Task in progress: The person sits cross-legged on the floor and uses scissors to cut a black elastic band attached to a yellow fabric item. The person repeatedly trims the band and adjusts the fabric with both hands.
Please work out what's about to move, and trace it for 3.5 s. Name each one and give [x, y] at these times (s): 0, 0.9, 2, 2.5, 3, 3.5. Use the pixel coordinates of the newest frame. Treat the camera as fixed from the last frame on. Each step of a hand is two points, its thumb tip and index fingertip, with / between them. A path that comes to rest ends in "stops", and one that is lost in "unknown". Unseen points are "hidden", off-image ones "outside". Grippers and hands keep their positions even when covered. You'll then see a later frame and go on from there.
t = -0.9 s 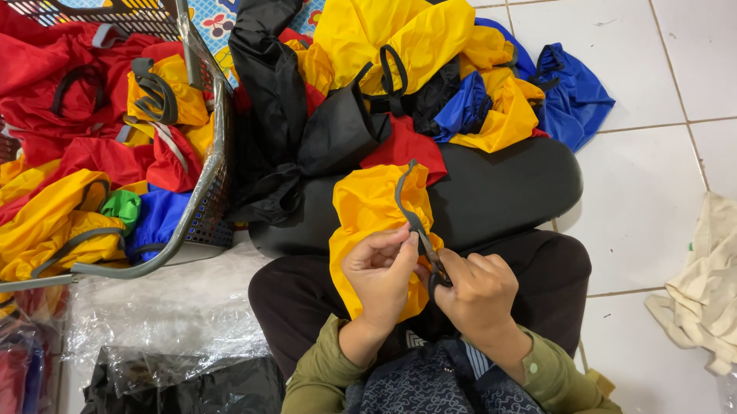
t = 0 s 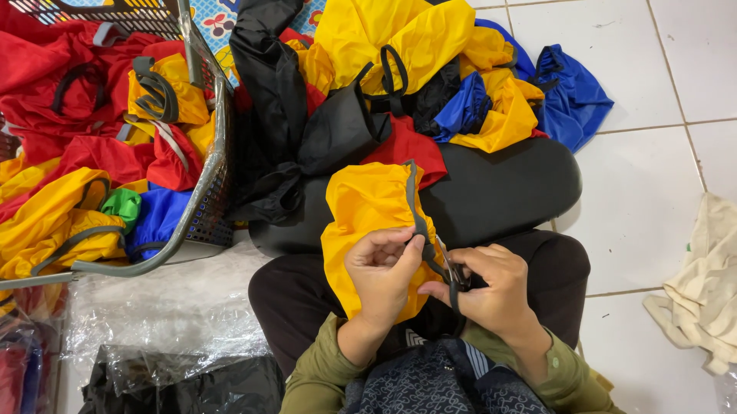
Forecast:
yellow fabric cover with dark elastic band: [371, 219] [375, 221] [366, 222] [365, 222] [405, 239] [436, 216]
black-handled scissors: [454, 273] [458, 263] [445, 267] [450, 274] [481, 283] [555, 240]
left hand: [423, 239]/[410, 236] [421, 242]/[410, 241] [426, 245]/[416, 242] [424, 245]/[415, 240] [458, 281]/[466, 285] [451, 301]/[461, 292]
right hand: [421, 281]/[445, 267] [432, 267]/[456, 256] [465, 270]/[452, 255] [425, 278]/[442, 263] [456, 283]/[461, 272] [546, 234]/[554, 223]

